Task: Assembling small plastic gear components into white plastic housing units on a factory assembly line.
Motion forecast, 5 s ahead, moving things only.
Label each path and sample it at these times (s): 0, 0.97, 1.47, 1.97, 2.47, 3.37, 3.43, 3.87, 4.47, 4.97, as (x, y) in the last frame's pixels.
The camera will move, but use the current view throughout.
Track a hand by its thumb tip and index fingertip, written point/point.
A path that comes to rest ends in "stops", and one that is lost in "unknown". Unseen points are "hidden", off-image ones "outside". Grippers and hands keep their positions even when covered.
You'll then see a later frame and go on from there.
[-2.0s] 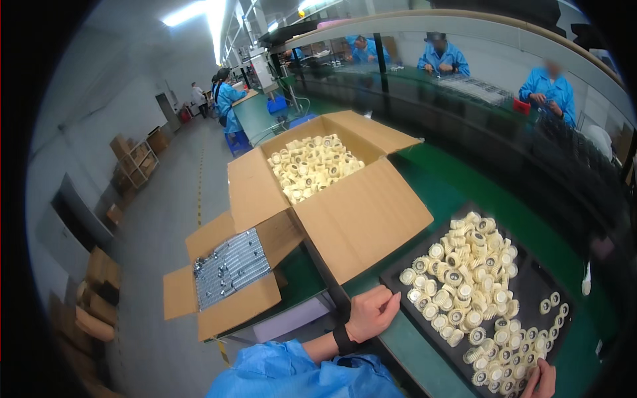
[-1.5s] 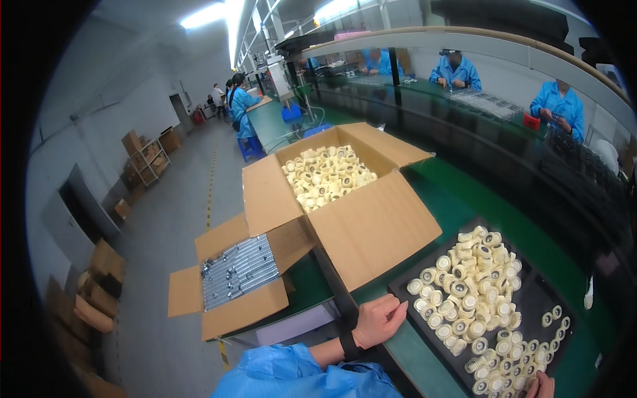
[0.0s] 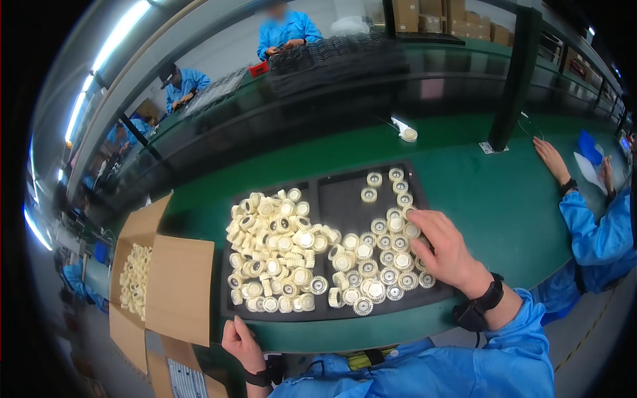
cream plastic gear: (404, 200) (404, 200) (404, 200) (398, 190) (404, 191) (407, 194) (406, 195) (391, 201) (408, 186) (409, 187)
left hand: (237, 319)/(245, 337) (403, 291)/(399, 266) (416, 292)/(418, 270) (409, 290)/(413, 268) (413, 290)/(411, 277) (411, 296)/(406, 289) (410, 298)/(405, 291) (392, 297)/(398, 288) stops
right hand: (415, 243)/(413, 217) (402, 218)/(394, 204) (410, 205)/(402, 193) (411, 195)/(405, 181) (410, 198)/(404, 179) (412, 202)/(405, 184) (411, 204)/(404, 185) (393, 211)/(389, 191) (422, 180)/(402, 174) (424, 180)/(402, 174)

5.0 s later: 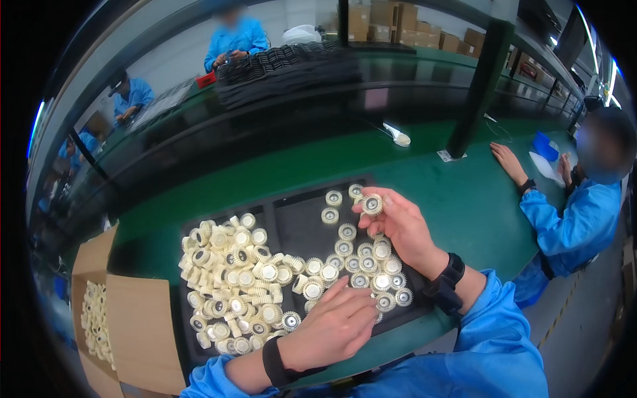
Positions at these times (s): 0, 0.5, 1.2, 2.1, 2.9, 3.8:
cream plastic gear: (372, 204) (365, 210) (366, 213) (371, 205) (367, 211) (362, 216)
left hand: (370, 323)/(378, 310) (372, 323)/(378, 310) (379, 319)/(377, 310) (384, 310)/(378, 305) (383, 311)/(379, 306) (376, 316)/(372, 312)
right hand: (389, 196)/(364, 190) (376, 208)/(361, 193) (370, 217)/(362, 197) (373, 209)/(366, 195) (370, 212)/(364, 199) (366, 220)/(359, 205)

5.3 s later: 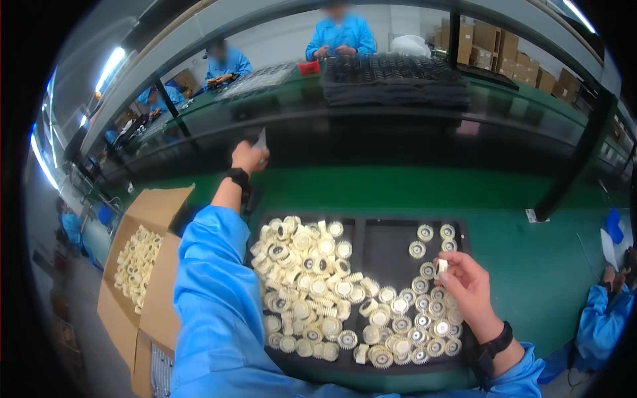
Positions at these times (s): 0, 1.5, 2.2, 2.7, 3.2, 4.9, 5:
cream plastic gear: (441, 268) (419, 299) (426, 304) hidden hidden hidden hidden
cream plastic gear: (417, 249) (417, 249) (417, 249) (417, 249) (417, 249) (432, 283) (428, 284)
white plastic housing with wire: (261, 143) (393, 310) (407, 307) (426, 286) (479, 174) (523, 246) (523, 246)
left hand: (267, 153)/(259, 151) (394, 289)/(413, 281) (408, 312)/(413, 297) (404, 293)/(417, 277) (404, 309)/(416, 306) (416, 289)/(422, 285) (419, 288)/(420, 292)
right hand: (442, 277)/(442, 256) (423, 311)/(418, 283) (415, 322)/(418, 303) (415, 288)/(414, 259) (475, 178)/(483, 160) (423, 302)/(431, 278) (424, 302)/(429, 279)

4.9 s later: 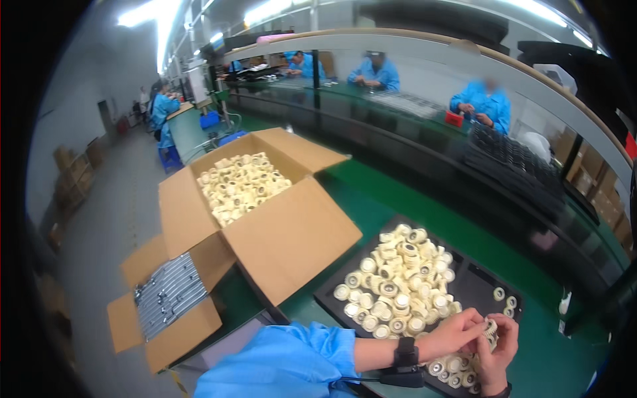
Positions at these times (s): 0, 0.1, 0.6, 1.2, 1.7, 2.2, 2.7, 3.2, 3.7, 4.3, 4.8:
left hand: (485, 322)/(484, 324) (488, 321)/(480, 328) (486, 320)/(479, 333) stops

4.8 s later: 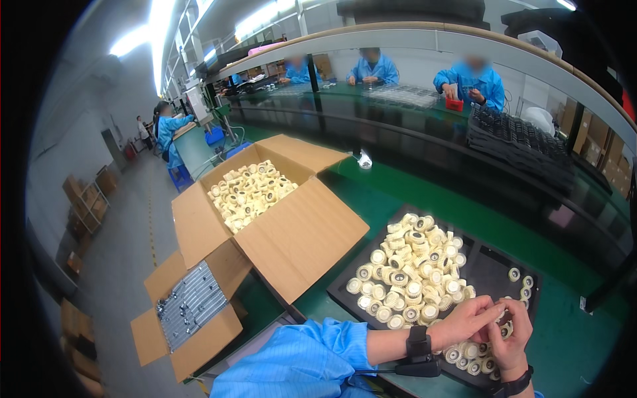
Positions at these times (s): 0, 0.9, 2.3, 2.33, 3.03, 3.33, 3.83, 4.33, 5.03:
cream plastic gear: (502, 310) (502, 308) (543, 302) (543, 302) (528, 299) (518, 303) (510, 305) (511, 315) (511, 307)
white plastic housing with wire: (364, 160) (364, 160) (528, 266) (526, 280) (517, 291) (526, 277) (527, 277) (525, 276) (517, 270)
left hand: (500, 306)/(495, 319) (459, 148)/(438, 146) (510, 284)/(510, 264) (509, 300)/(510, 280) (503, 286)/(517, 299) (495, 280)/(507, 284) (500, 301)/(503, 287) (501, 313)/(507, 298) (503, 296)/(509, 293)
right hand: (491, 323)/(503, 303) (495, 319)/(507, 300) (540, 313)/(542, 287) (543, 313)/(545, 287) (529, 305)/(531, 287) (512, 314)/(526, 291) (506, 317)/(516, 296) (497, 329)/(517, 312) (503, 313)/(524, 281)

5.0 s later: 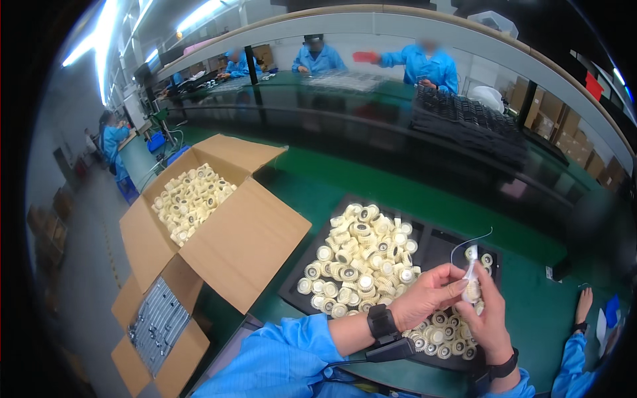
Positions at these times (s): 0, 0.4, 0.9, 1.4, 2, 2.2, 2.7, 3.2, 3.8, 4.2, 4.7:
cream plastic gear: (470, 254) (470, 254) (470, 254) (469, 256) (462, 301) (452, 302) (451, 304) (450, 300) (468, 287) stops
white plastic housing with wire: (471, 279) (548, 185) (526, 228) (530, 248) (530, 248) (530, 248) (530, 248) hidden hidden hidden hidden
left hand: (463, 281)/(469, 276) (452, 283)/(458, 281) (456, 297)/(463, 299) (466, 297)/(471, 300) (468, 306)/(464, 295) (459, 312)/(459, 298) (456, 314)/(455, 294) (453, 311)/(457, 294) (461, 295)/(467, 282) (457, 290)/(455, 267) (453, 293)/(457, 275)
right hand: (465, 298)/(483, 264) (543, 183)/(539, 179) (516, 234)/(523, 223) (469, 260)/(476, 250) (465, 310)/(469, 292) (456, 318)/(460, 297) (456, 320)/(457, 299) (460, 316)/(461, 296) (458, 311)/(469, 292) (469, 298)/(482, 281) (465, 299)/(477, 281)

